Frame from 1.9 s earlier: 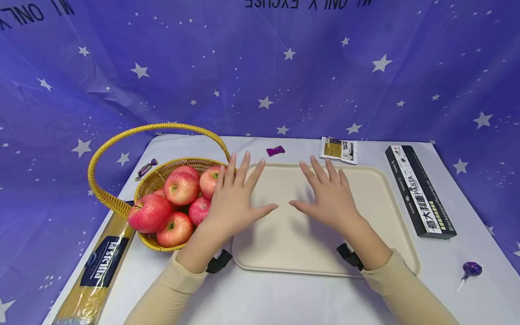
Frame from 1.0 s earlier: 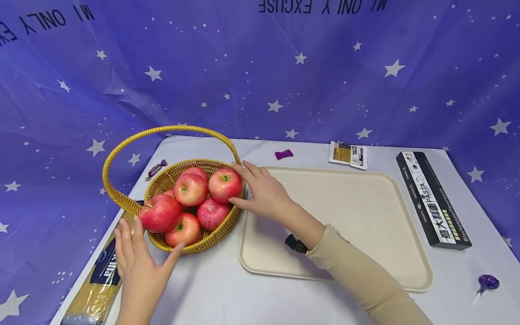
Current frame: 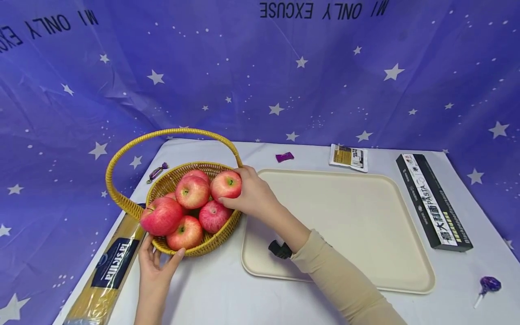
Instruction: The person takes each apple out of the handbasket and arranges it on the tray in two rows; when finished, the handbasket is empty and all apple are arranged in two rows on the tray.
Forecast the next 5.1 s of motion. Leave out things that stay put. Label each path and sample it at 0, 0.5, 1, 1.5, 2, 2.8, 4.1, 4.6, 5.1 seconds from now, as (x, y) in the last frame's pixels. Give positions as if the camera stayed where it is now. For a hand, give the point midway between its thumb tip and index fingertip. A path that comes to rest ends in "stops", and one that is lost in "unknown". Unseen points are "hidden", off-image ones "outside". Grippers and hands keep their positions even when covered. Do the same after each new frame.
red apple: (227, 187) (261, 189) (363, 180) (385, 186) (377, 183) (381, 184) stops
red-yellow apple: (193, 191) (193, 191) (193, 191) (193, 191) (193, 191) (193, 191) (225, 184) (323, 180) (342, 178)
right hand: (226, 185) (260, 188) (361, 179) (386, 184) (371, 170) (239, 193) (222, 183) (321, 179) (343, 176)

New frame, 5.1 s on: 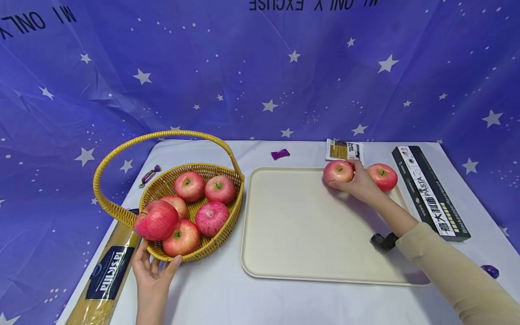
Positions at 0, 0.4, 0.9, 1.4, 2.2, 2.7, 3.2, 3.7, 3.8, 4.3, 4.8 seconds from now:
red apple: (156, 220) (156, 220) (156, 220) (156, 220) (154, 219) (194, 205) (281, 176) (300, 174) (300, 174) stops
right hand: (340, 172) (337, 165) (302, 160) (206, 198) (150, 220) (191, 203) (280, 174) (299, 173) (300, 172) (303, 174) (265, 184)

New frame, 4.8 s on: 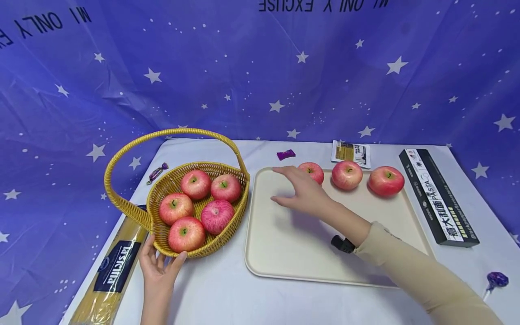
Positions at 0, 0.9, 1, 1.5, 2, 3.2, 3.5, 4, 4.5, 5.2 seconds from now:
pink speckled apple: (218, 217) (214, 217) (215, 217) (221, 196) (267, 174) stops
red apple: (187, 235) (187, 235) (187, 235) (187, 235) (187, 235) (187, 235) (187, 235) (184, 235) (183, 235) (282, 202)
right hand: (271, 183) (207, 218) (207, 218) (214, 195) (260, 171) (258, 163) (228, 192) (179, 232) (179, 233) (281, 201)

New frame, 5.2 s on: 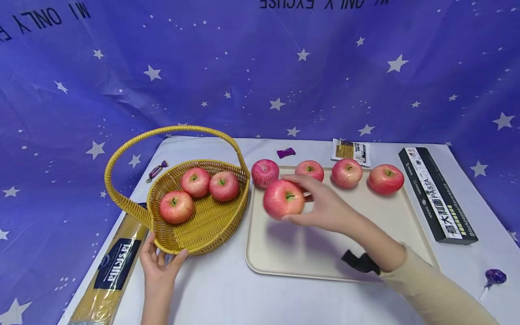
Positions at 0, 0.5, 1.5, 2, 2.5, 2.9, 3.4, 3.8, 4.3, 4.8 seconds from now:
red apple: (284, 200) (400, 214) (410, 219) stops
red apple: (224, 187) (224, 187) (224, 187) (224, 187) (221, 187) (218, 188) (221, 194) (307, 193) (354, 211) (353, 212)
right hand: (282, 199) (399, 208) (356, 196) (252, 196) (214, 187) (214, 189) (216, 193) (300, 192) (349, 209) (347, 209)

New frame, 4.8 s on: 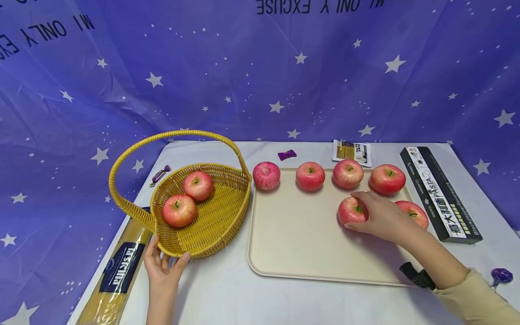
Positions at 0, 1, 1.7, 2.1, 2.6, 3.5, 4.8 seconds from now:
red apple: (179, 210) (179, 210) (177, 210) (175, 211) (185, 214) (308, 211) (304, 215)
right hand: (348, 210) (199, 213) (174, 212) (172, 212) (183, 213) (305, 210) (215, 189)

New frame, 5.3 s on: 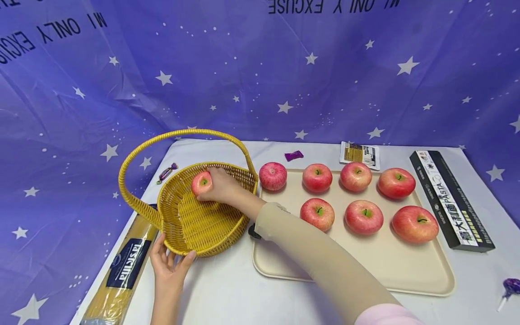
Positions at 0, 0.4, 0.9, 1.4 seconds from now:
red apple: (203, 185) (204, 187) (249, 195) (271, 213)
right hand: (201, 184) (201, 187) (246, 194) (268, 210)

